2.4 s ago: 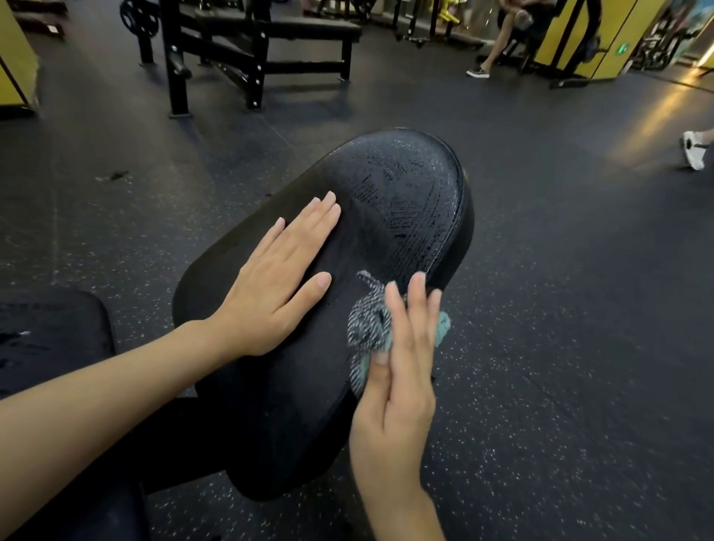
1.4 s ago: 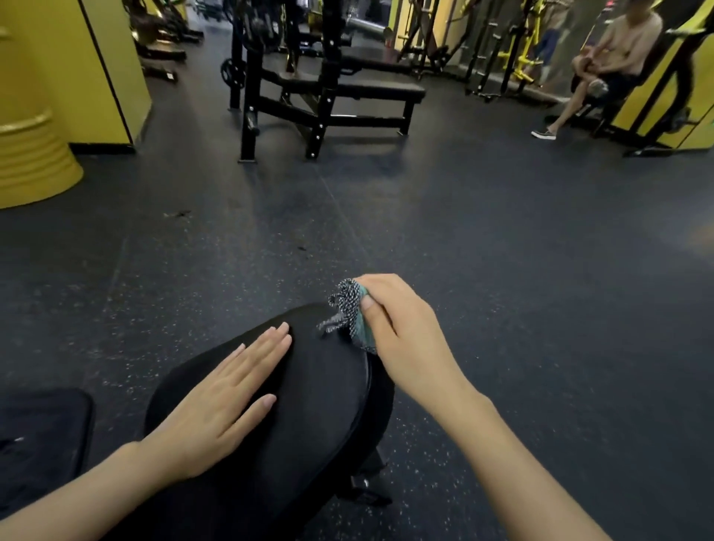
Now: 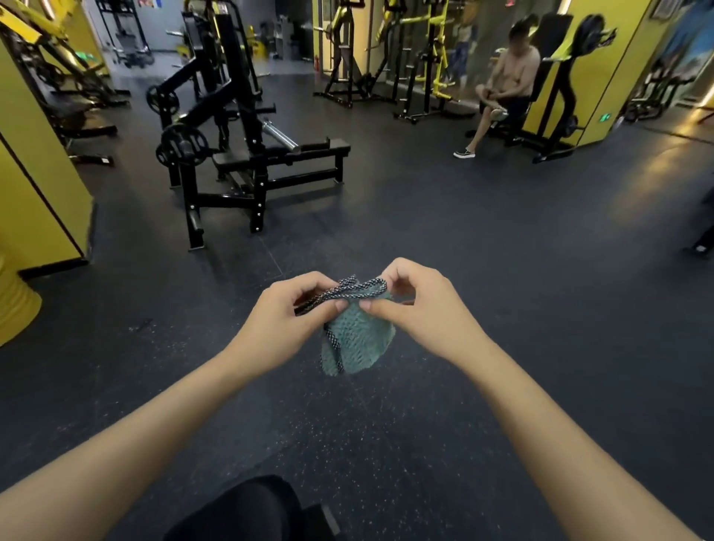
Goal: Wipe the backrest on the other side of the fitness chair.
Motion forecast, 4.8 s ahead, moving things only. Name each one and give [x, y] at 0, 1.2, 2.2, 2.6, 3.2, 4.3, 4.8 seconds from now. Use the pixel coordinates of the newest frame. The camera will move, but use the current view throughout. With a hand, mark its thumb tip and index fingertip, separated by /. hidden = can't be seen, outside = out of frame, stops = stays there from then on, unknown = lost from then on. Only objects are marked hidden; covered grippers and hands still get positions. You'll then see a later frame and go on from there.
teal cleaning cloth: [356, 326] [501, 189] [441, 110] [441, 87] [426, 88] [383, 67] [356, 71]
left hand: [347, 301]/[349, 300] [490, 176]/[488, 173] [438, 92]/[440, 94] [439, 72]/[439, 75] [424, 78]/[422, 80] [384, 66]/[374, 53] [355, 72]/[353, 65]
right hand: [359, 303]/[384, 301] [512, 170]/[530, 158] [453, 99]/[455, 101] [452, 76]/[453, 77] [428, 82]/[426, 82] [388, 66]/[385, 55] [359, 72]/[357, 69]

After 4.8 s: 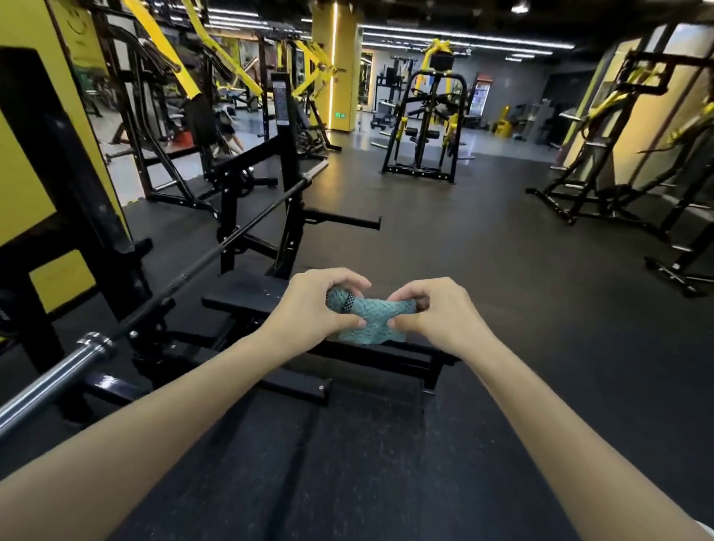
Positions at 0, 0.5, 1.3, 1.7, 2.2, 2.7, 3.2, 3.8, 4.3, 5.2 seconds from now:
teal cleaning cloth: [371, 316] [347, 227] [317, 210] [278, 227] [257, 259] [235, 282] [219, 284] [220, 289] [211, 291] [211, 291]
left hand: [363, 324]/[368, 286] [343, 224]/[341, 221] [314, 212]/[313, 207] [274, 228]/[272, 226] [252, 260]/[249, 259] [230, 283]/[227, 282] [214, 283]/[210, 285] [230, 296]/[212, 294] stops
right hand: [389, 325]/[385, 309] [357, 219]/[356, 214] [320, 205]/[320, 201] [282, 221]/[280, 218] [260, 253]/[259, 248] [237, 276]/[236, 276] [219, 276]/[220, 277] [224, 293]/[213, 289] [212, 294]/[201, 292] [212, 293]/[201, 292]

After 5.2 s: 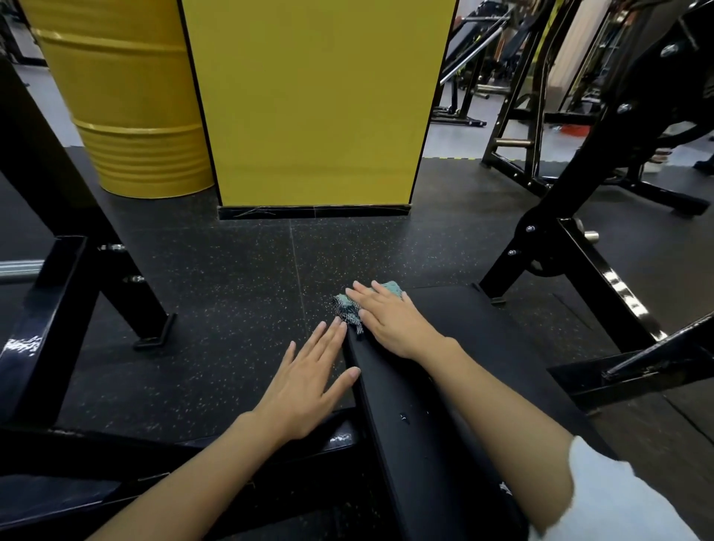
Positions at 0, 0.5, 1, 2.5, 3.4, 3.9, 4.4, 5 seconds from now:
teal cleaning cloth: [367, 303] [431, 357] [419, 295] [459, 305] [460, 306] [444, 318] [414, 349] [413, 358]
left hand: [356, 371]/[345, 318] [384, 353]/[380, 308] [381, 355]/[380, 310] [380, 354]/[379, 310] [378, 355]/[378, 311] [378, 355]/[378, 311] [379, 354]/[378, 309] [371, 349]/[377, 310]
right hand: [361, 309]/[347, 287] [427, 385]/[409, 341] [412, 303]/[403, 282] [458, 310]/[444, 290] [461, 309]/[446, 290] [439, 328]/[427, 307] [410, 359]/[393, 331] [406, 375]/[391, 345]

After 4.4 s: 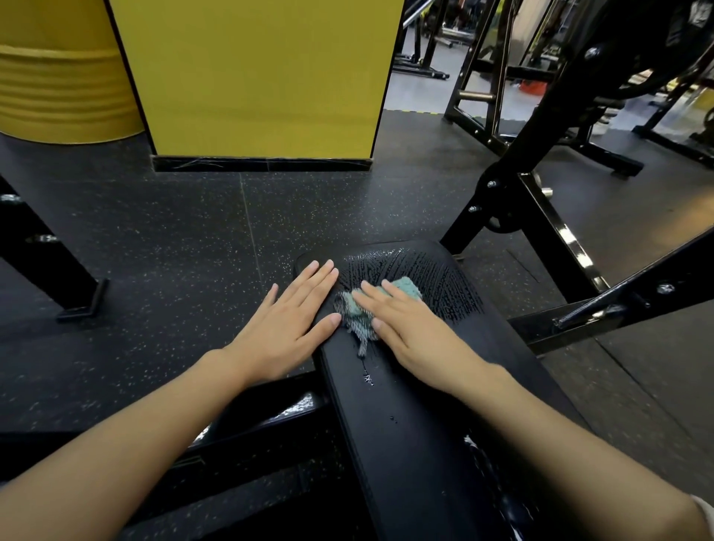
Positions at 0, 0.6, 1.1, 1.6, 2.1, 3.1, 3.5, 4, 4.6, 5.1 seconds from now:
teal cleaning cloth: [377, 307] [376, 317] [357, 315] [375, 376] [358, 332] [397, 305] [430, 361] [432, 298] [475, 328] [468, 306]
left hand: [338, 314]/[337, 266] [329, 309]/[336, 267] [318, 304]/[338, 268] [329, 310]/[337, 269] [333, 307]/[335, 270] [326, 306]/[334, 268] [327, 307]/[333, 267] [342, 312]/[347, 271] stops
right hand: [373, 317]/[354, 289] [368, 335]/[352, 304] [349, 323]/[330, 294] [371, 408]/[343, 357] [349, 344]/[331, 308] [392, 316]/[378, 285] [425, 372]/[402, 333] [427, 306]/[413, 279] [471, 335]/[451, 304] [464, 314]/[449, 286]

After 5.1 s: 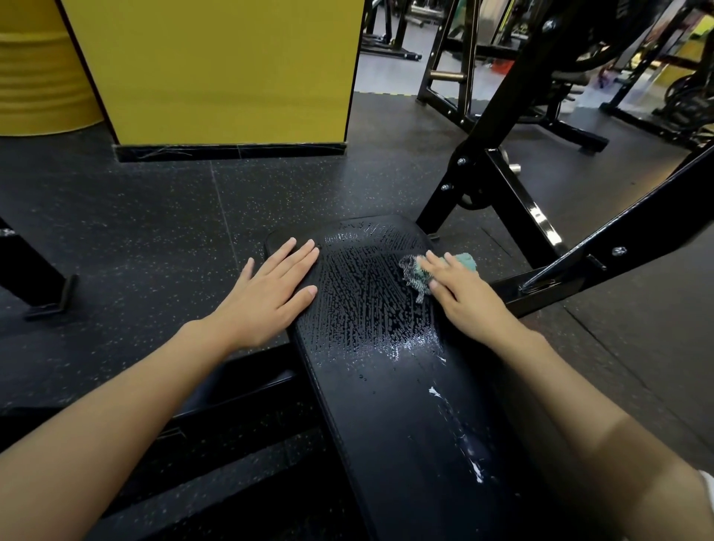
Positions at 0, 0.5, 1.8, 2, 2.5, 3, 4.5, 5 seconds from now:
teal cleaning cloth: [435, 273] [383, 338] [433, 291] [398, 298] [387, 320] [355, 335] [382, 389] [373, 304]
right hand: [432, 281]/[417, 256] [383, 353]/[356, 319] [424, 296]/[413, 269] [387, 306]/[376, 274] [381, 329]/[364, 293] [338, 344]/[324, 307] [381, 413]/[346, 367] [370, 313]/[349, 285]

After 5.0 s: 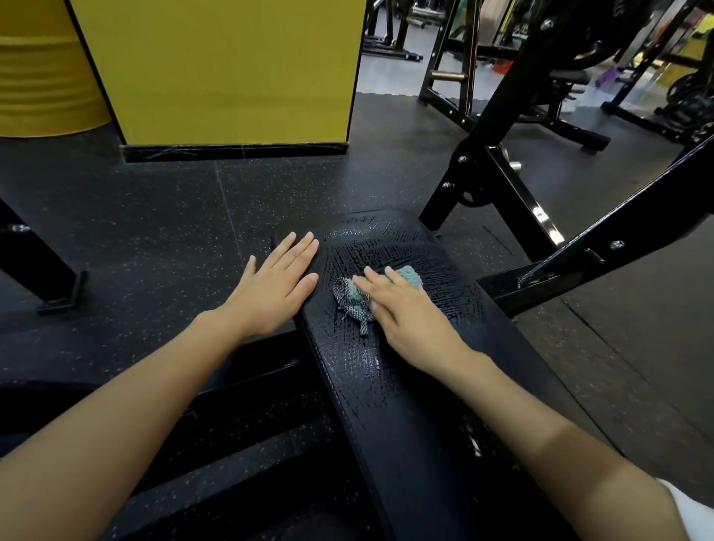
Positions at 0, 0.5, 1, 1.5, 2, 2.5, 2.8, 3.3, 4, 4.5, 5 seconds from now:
teal cleaning cloth: [376, 292] [418, 355] [407, 271] [448, 364] [444, 294] [475, 352] [470, 302] [442, 350] [465, 321] [406, 366] [432, 369]
left hand: [314, 272]/[316, 237] [324, 280]/[320, 241] [349, 315]/[355, 265] [348, 316]/[358, 266] [349, 316]/[357, 267] [353, 320]/[356, 266] [350, 318]/[357, 268] [353, 319]/[357, 267] [347, 318]/[356, 266] stops
right hand: [373, 300]/[353, 274] [416, 369]/[387, 334] [403, 277]/[388, 256] [447, 380]/[417, 346] [441, 299]/[424, 273] [473, 359]/[451, 324] [467, 304]/[450, 278] [436, 363]/[412, 323] [454, 331]/[441, 297] [399, 375]/[374, 336] [419, 378]/[401, 336]

